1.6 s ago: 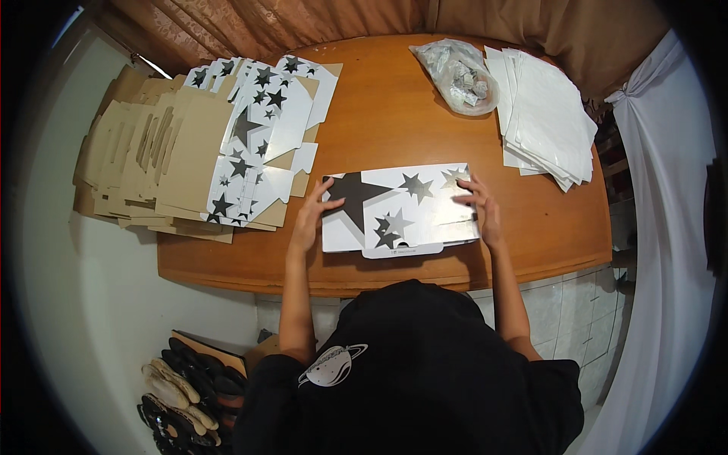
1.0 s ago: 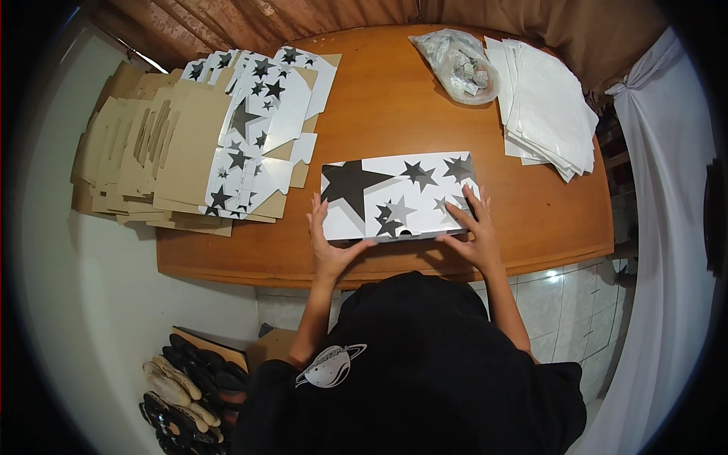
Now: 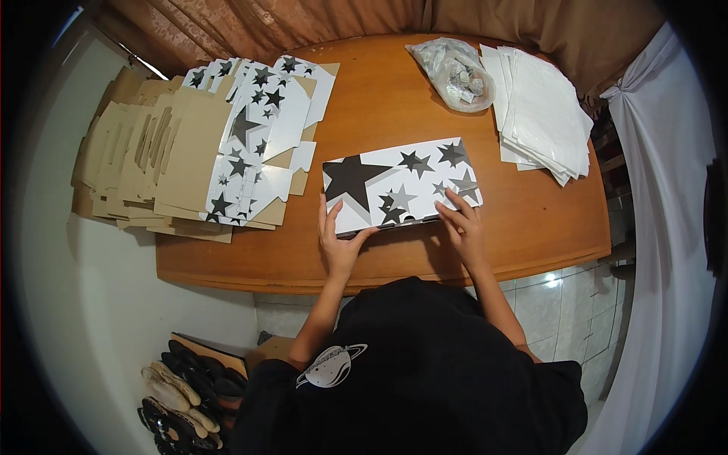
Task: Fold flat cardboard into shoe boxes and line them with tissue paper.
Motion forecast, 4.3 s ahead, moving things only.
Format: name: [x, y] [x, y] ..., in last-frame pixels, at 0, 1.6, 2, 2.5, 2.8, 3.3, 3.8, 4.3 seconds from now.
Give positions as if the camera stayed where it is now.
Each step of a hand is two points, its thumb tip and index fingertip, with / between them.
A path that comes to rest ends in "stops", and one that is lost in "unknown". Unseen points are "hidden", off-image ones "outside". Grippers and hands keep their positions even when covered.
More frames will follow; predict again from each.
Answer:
left hand: [375, 229]/[342, 204] [384, 224]/[380, 209] [387, 217]/[385, 206] [385, 217]/[382, 206] [383, 219]/[380, 208] [368, 218]/[358, 205] [369, 219]/[361, 211] [395, 223]/[384, 210]
right hand: [442, 219]/[438, 205] [418, 225]/[423, 219] [427, 214]/[429, 204] [431, 205]/[429, 191] [431, 205]/[430, 191] [431, 205]/[430, 191] [425, 212]/[429, 195] [411, 213]/[423, 195]

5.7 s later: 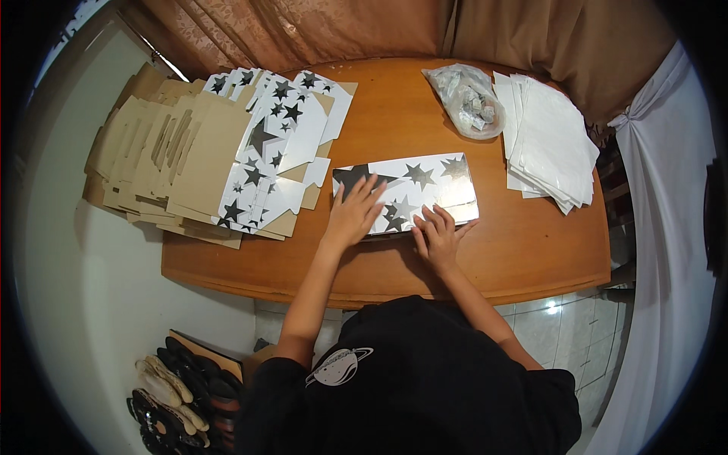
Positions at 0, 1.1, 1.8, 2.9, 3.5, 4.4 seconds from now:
white star-patterned shoe box: [404, 196] [401, 197] [400, 199] [217, 194] hidden hidden
left hand: [381, 206]/[382, 185] [441, 241]/[451, 185] [452, 241]/[492, 191] [263, 287]/[237, 144] unknown
right hand: [412, 230]/[416, 219] [463, 237]/[468, 217] [465, 231]/[462, 211] [357, 175]/[313, 141] unknown

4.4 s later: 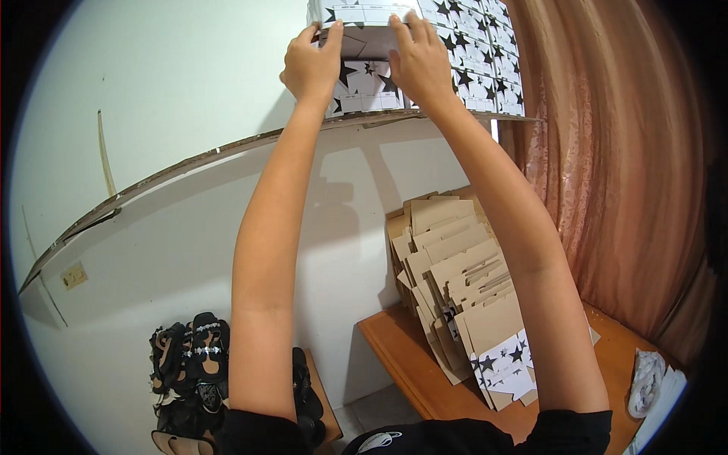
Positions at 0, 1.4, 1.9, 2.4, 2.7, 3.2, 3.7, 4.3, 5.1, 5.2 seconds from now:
star-patterned cardboard shoe box blank: [512, 347] [512, 347] [524, 341] [537, 369] [553, 401] [568, 413] [577, 423] [582, 420] [578, 439] [574, 433]
left hand: [336, 27]/[316, 30] [447, 274]/[443, 246] [488, 378]/[486, 352] [508, 427]/[506, 403] outside/[534, 442] outside/[571, 446] [544, 452]/[549, 432] [540, 450]/[551, 433] [543, 427]/[539, 403] [529, 427]/[532, 405]
right hand: [396, 49]/[394, 18] [452, 274]/[464, 248] [486, 403]/[503, 389] [516, 430]/[533, 418] [550, 451]/[565, 441] [582, 444]/[595, 434] [553, 448]/[579, 437] [559, 452]/[568, 434] outside outside/[616, 450]

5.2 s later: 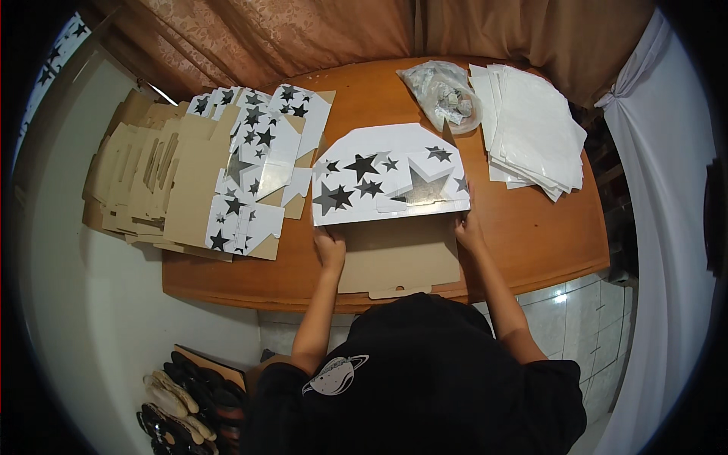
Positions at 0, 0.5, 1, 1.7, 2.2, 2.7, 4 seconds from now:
star-patterned cardboard shoe box blank: [392, 196] [402, 192] [391, 191] [390, 187] [387, 188] [399, 205] [395, 212]
left hand: [336, 225]/[313, 207] [349, 223]/[327, 205] [326, 230]/[308, 205] [332, 222]/[323, 201] [325, 213]/[317, 202] [340, 243]/[312, 221] [352, 265]/[335, 243]
right hand: [456, 218]/[477, 179] [462, 190]/[474, 184] [469, 205]/[472, 170] [459, 196]/[460, 172] [456, 189]/[455, 170] [468, 225]/[482, 196] [453, 243]/[458, 208]

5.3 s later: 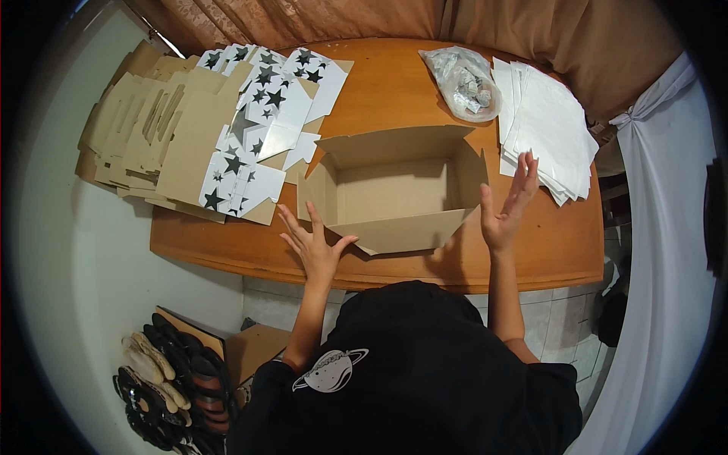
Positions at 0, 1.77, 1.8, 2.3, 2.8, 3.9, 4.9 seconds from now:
left hand: [355, 238]/[314, 200] [367, 237]/[350, 204] [367, 237]/[351, 204] [369, 232]/[354, 196] [378, 223]/[357, 188] [416, 206]/[415, 177] [415, 206]/[416, 176]
right hand: [481, 186]/[533, 157] [457, 180]/[431, 163] [457, 180]/[431, 163] [456, 179]/[431, 162] [467, 207]/[453, 178] [416, 235]/[432, 199] [435, 213]/[436, 191]

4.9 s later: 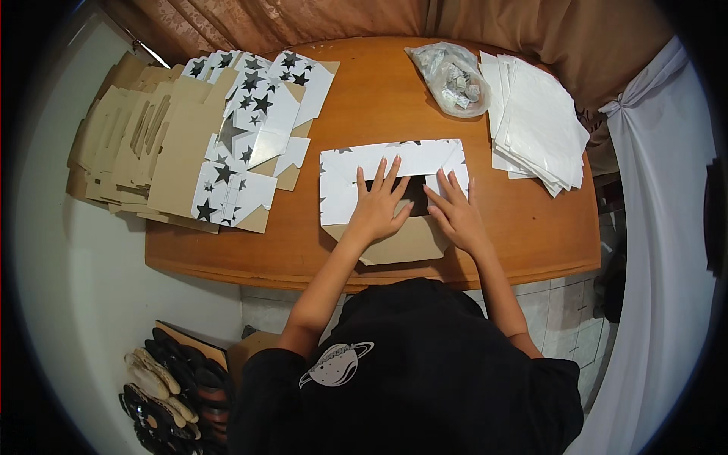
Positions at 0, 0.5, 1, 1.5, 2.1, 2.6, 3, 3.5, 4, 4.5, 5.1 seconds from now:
star-patterned cardboard shoe box blank: [395, 193] [396, 195] [395, 186] [396, 184] [394, 185] [397, 135] [393, 191] [382, 160] [370, 183] [379, 182] [379, 180]
left hand: [408, 206]/[408, 175] [352, 248]/[345, 206] [341, 204]/[324, 185] [345, 205]/[320, 183] [367, 227]/[320, 172] [318, 161]/[309, 140] [289, 171]/[315, 169] [271, 171]/[296, 159] [284, 148]/[302, 145] [332, 208]/[298, 165] [363, 177]/[357, 138]
right hand: [429, 212]/[429, 190] [453, 242]/[454, 204] [452, 197]/[469, 172] [453, 196]/[485, 173] [454, 198]/[471, 181] [490, 158]/[481, 150] [492, 185]/[473, 173] [495, 189]/[470, 178] [397, 241]/[391, 215] [380, 205]/[385, 171] [396, 232]/[415, 207]

